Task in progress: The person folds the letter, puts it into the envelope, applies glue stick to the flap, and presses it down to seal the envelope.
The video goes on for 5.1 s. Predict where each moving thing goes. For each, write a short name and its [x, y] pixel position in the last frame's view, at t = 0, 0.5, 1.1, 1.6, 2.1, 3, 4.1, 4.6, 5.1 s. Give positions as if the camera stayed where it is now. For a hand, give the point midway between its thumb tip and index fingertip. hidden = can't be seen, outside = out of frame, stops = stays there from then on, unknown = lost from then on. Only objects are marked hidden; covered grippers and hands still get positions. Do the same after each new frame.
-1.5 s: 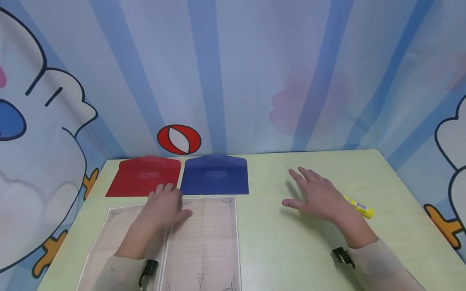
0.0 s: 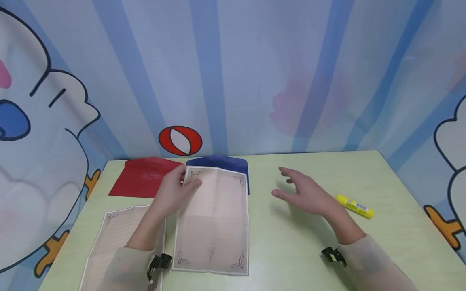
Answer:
beige lined letter paper: [213, 216] [238, 199] [247, 185] [250, 182] [247, 180] [250, 186] [253, 226] [242, 183] [249, 180]
left hand: [201, 175] [218, 161] [226, 169] [224, 172] [219, 164] [224, 176] [239, 200] [224, 176] [227, 178]
right hand: [272, 177] [261, 182] [269, 178] [272, 165] [268, 172] [272, 171] [259, 183] [263, 179] [265, 176]

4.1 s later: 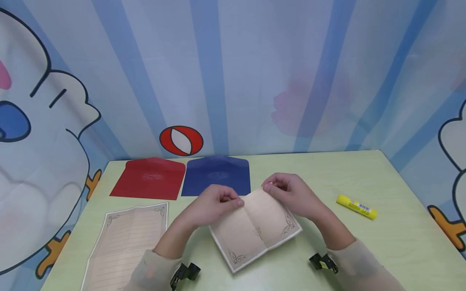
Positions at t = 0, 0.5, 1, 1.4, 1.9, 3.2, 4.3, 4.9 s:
beige lined letter paper: [255, 227] [244, 183] [251, 180] [253, 194] [253, 195] [250, 188] [251, 201] [266, 186]
left hand: [241, 201] [226, 176] [229, 179] [227, 179] [231, 177] [239, 182] [248, 190] [239, 188]
right hand: [261, 183] [265, 179] [267, 176] [268, 175] [268, 173] [263, 179] [251, 189] [268, 177]

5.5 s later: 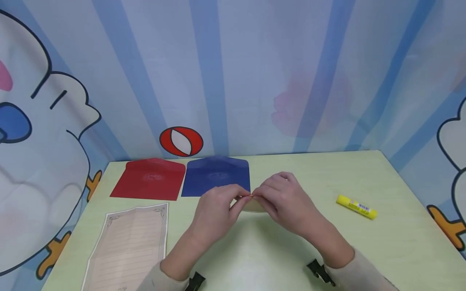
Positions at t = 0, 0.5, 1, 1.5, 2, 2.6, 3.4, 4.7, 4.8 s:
beige lined letter paper: [253, 205] [249, 190] [256, 199] [249, 201] [244, 188] [247, 191] [265, 173] [270, 171] [270, 171]
blue envelope: [217, 176] [217, 176] [217, 176] [217, 176] [217, 176] [217, 176] [217, 176] [243, 213] [243, 213]
left hand: [249, 194] [230, 181] [239, 192] [241, 188] [232, 179] [235, 182] [210, 176] [220, 203] [218, 201]
right hand: [253, 193] [268, 178] [266, 180] [257, 177] [258, 179] [258, 186] [275, 172] [279, 169] unknown

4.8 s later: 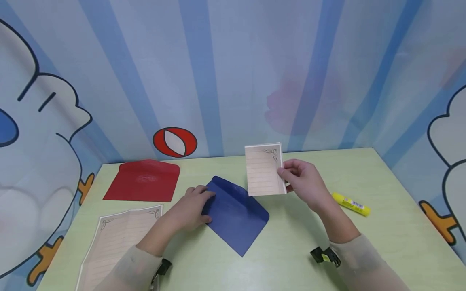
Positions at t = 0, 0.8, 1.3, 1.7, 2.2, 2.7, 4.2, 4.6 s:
blue envelope: [235, 214] [233, 212] [227, 192] [224, 177] [234, 175] [242, 180] [245, 182] [247, 178]
left hand: [213, 201] [205, 201] [203, 178] [202, 168] [209, 162] [217, 163] [224, 164] [228, 173]

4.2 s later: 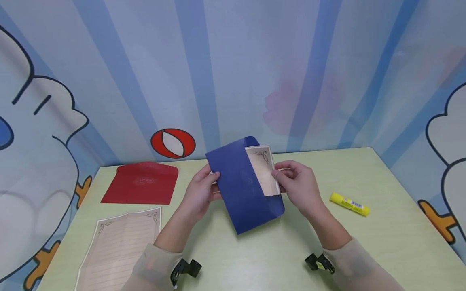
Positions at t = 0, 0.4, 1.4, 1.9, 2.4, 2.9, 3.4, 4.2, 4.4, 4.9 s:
blue envelope: [243, 186] [244, 182] [247, 175] [245, 175] [229, 163] [234, 164] [240, 172] [248, 190] [248, 195] [248, 196]
left hand: [222, 165] [226, 174] [227, 169] [225, 168] [210, 167] [218, 171] [206, 170] [214, 191] [215, 196] [215, 201]
right hand: [269, 168] [269, 168] [261, 178] [262, 179] [271, 166] [264, 173] [270, 173] [275, 182] [275, 187] [275, 189]

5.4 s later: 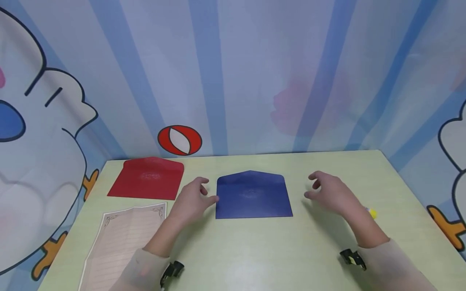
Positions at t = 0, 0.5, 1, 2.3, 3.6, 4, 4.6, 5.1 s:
yellow glue stick: [371, 213] [371, 213] [346, 202] [272, 175] [248, 182] stops
left hand: [214, 186] [212, 177] [213, 179] [235, 173] [245, 182] stops
right hand: [300, 184] [333, 193] [334, 198] [270, 164] [255, 173] [255, 177] stops

